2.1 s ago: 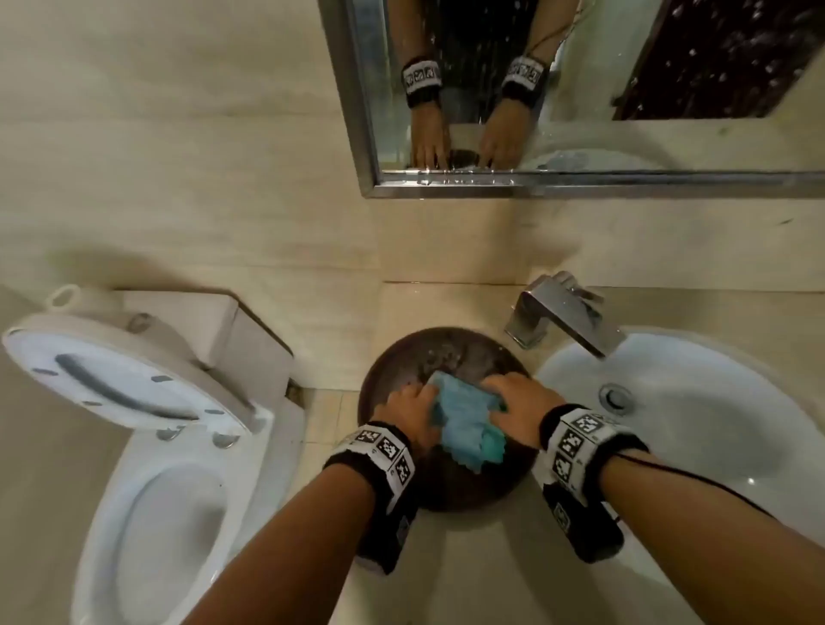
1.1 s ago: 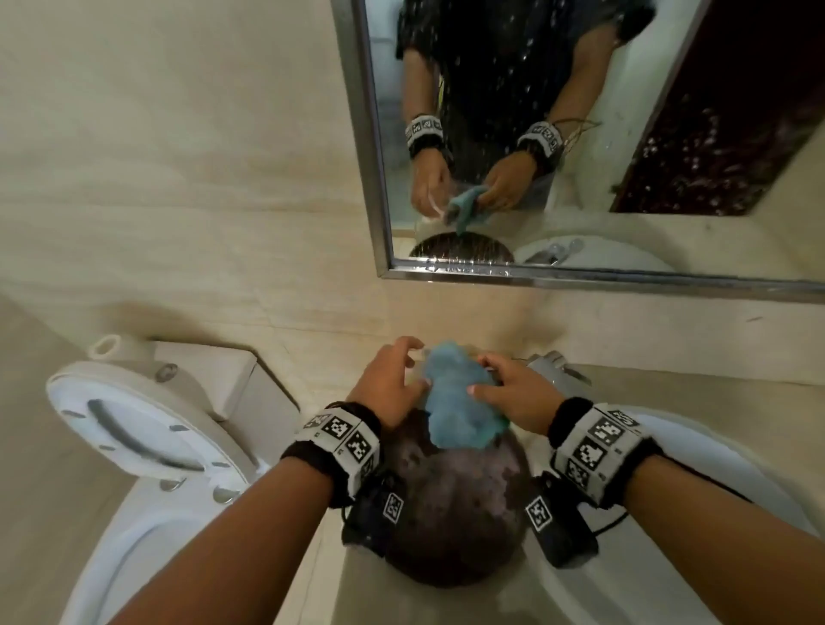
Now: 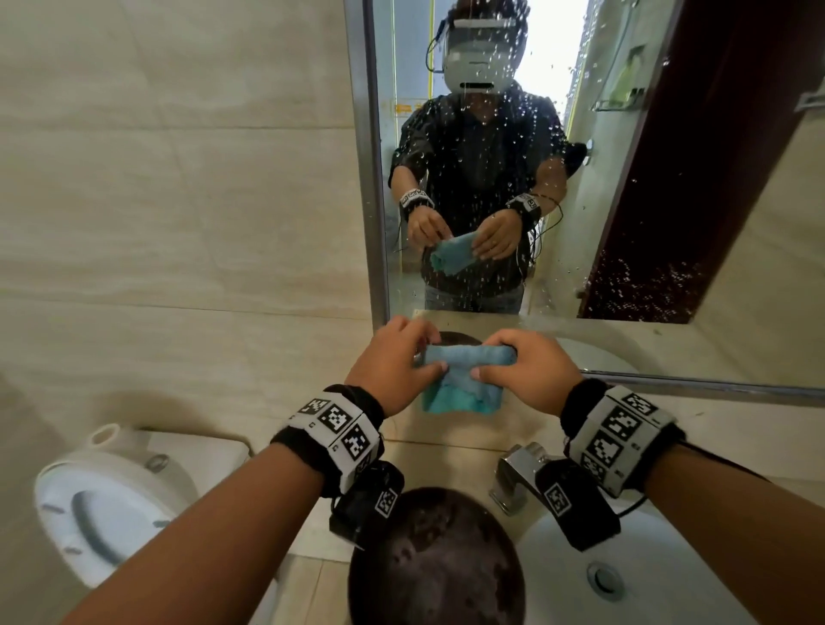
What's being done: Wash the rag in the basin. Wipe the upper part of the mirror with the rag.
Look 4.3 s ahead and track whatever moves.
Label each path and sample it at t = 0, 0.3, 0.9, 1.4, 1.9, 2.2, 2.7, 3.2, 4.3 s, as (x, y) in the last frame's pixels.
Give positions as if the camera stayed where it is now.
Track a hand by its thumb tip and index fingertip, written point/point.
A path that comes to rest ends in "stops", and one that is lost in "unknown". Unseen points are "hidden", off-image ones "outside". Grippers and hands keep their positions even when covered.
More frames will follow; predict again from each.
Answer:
blue-green rag: (463, 378) (464, 345) (448, 252) (489, 8) outside outside outside outside outside
left hand: (446, 362)/(440, 341) (459, 356)/(450, 318) (444, 263)/(442, 224) (406, 63)/outside outside outside outside outside outside
right hand: (473, 370)/(478, 359) (464, 339)/(457, 323) (436, 254)/(447, 212) outside outside outside outside outside outside

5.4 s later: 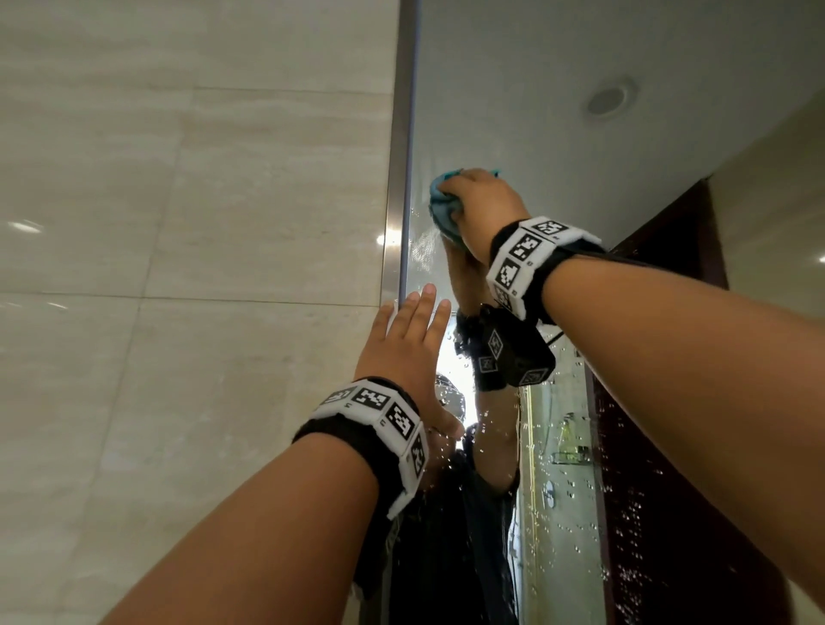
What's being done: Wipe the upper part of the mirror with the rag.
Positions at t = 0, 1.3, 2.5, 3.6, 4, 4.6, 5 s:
blue-green rag: (450, 200) (475, 289) (543, 274) (563, 253) (611, 279) (518, 313) (488, 337)
left hand: (461, 421)/(440, 294) (473, 411)/(435, 284) (479, 436)/(457, 294) stops
right hand: (456, 204)/(443, 184) (489, 323)/(460, 280) (545, 301)/(529, 271) (556, 281)/(547, 240) (607, 303)/(592, 269) (526, 349)/(504, 315) (503, 388)/(476, 345)

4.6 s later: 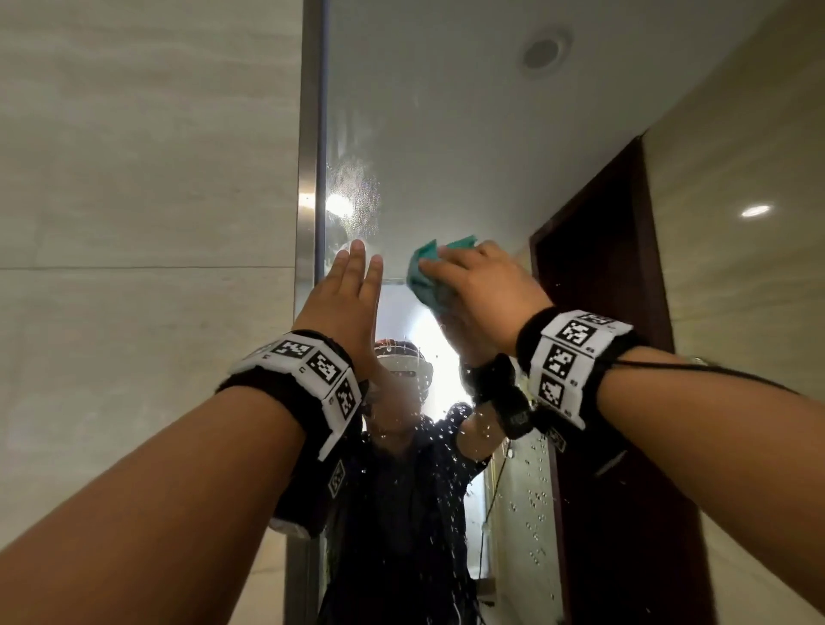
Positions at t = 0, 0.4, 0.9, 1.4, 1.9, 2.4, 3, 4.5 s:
blue-green rag: (436, 267) (408, 292) (413, 297) (434, 305) (440, 308) (451, 305) (481, 284) (511, 293)
left hand: (404, 382)/(376, 248) (403, 381)/(376, 249) (404, 382)/(376, 249) (399, 384)/(375, 252) (413, 414)/(399, 272) stops
right hand: (444, 301)/(423, 269) (425, 340)/(397, 300) (429, 328)/(400, 289) (432, 339)/(424, 300) (445, 344)/(420, 304) (464, 344)/(438, 302) (479, 319)/(458, 253) (523, 301)/(511, 266)

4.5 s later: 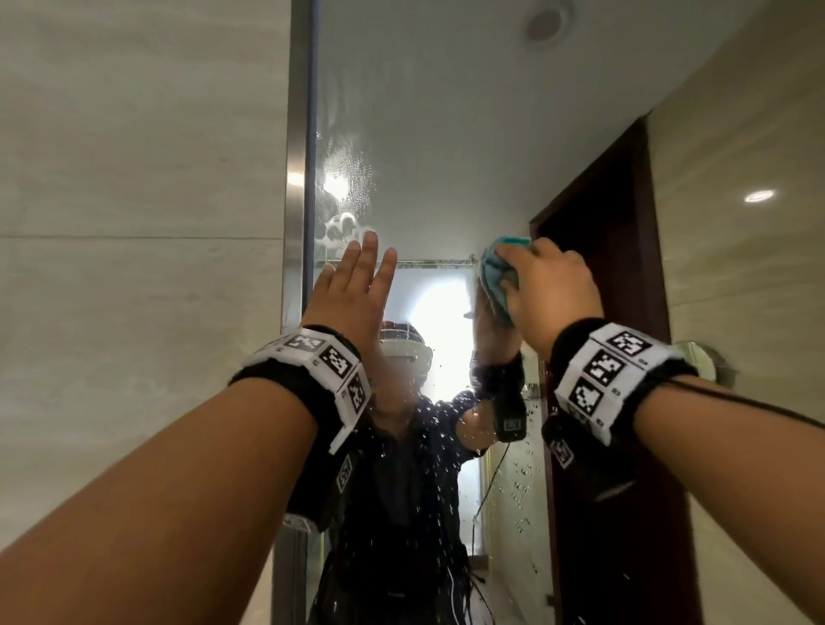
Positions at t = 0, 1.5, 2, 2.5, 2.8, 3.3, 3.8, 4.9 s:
blue-green rag: (503, 268) (404, 317) (405, 321) (405, 324) (437, 298) (436, 341) (457, 350) (524, 302)
left hand: (405, 385)/(391, 246) (406, 379)/(390, 243) (404, 378)/(390, 243) (403, 369)/(388, 244) (403, 385)/(389, 246) (403, 385)/(390, 246) (404, 386)/(391, 245) (421, 442)/(410, 292)
right hand: (514, 276)/(504, 241) (400, 360)/(379, 328) (404, 376)/(382, 337) (399, 369)/(377, 332) (447, 330)/(424, 290) (445, 374)/(415, 333) (465, 402)/(434, 355) (534, 322)/(514, 289)

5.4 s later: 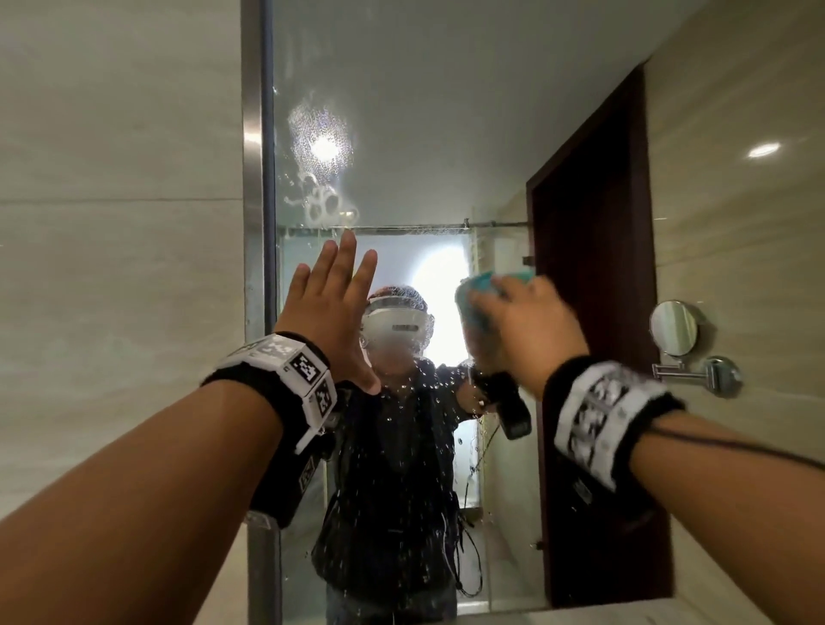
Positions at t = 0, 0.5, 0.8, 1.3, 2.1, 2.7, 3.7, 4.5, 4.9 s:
blue-green rag: (486, 296) (492, 346) (486, 296) (427, 226) (367, 216) (401, 269) (355, 224) (369, 256) (356, 237)
left hand: (384, 390)/(369, 247) (383, 391)/(370, 248) (383, 391)/(368, 248) (369, 352)/(356, 222) (356, 335)/(329, 210) (386, 269)/(388, 238) (353, 263)/(373, 191) (369, 311)/(405, 247) (375, 270)/(393, 228)
right hand: (493, 324)/(468, 288) (495, 386)/(475, 344) (493, 304)/(478, 269) (432, 245)/(421, 214) (383, 263)/(344, 212) (413, 276)/(400, 243) (445, 223)/(442, 178) (414, 226)/(410, 172) (411, 225)/(409, 170)

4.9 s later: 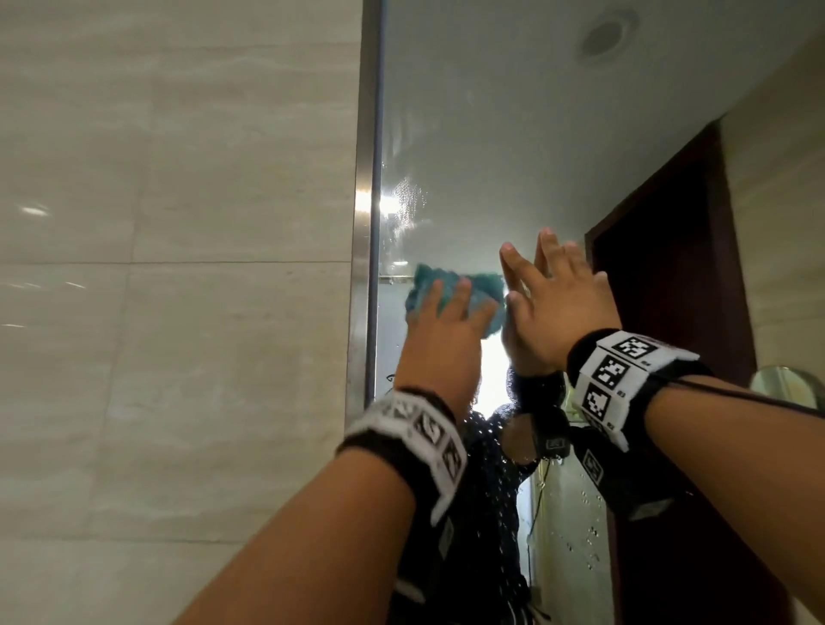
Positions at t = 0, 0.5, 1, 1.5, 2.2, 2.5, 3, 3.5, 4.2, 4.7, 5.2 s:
blue-green rag: (455, 299) (437, 287) (430, 285) (442, 316) (424, 253) (460, 337) (431, 293) (457, 292) (520, 331) (519, 332) (499, 379)
left hand: (473, 332)/(492, 290) (477, 312)/(473, 283) (452, 303)/(465, 270) (459, 354)/(479, 308) (427, 273)/(443, 239) (458, 368)/(490, 321) (438, 325)/(462, 276) (477, 330)/(495, 282) (531, 382)/(558, 328) (532, 384)/(559, 330) (509, 436)/(537, 389)
right hand: (512, 288)/(510, 234) (495, 306)/(507, 236) (495, 305)/(507, 235) (493, 305)/(506, 236) (495, 303)/(507, 237) (495, 306)/(507, 237) (494, 305)/(507, 236) (551, 355)/(565, 267) (558, 351)/(566, 268) (555, 350)/(566, 269) (555, 364)/(569, 275)

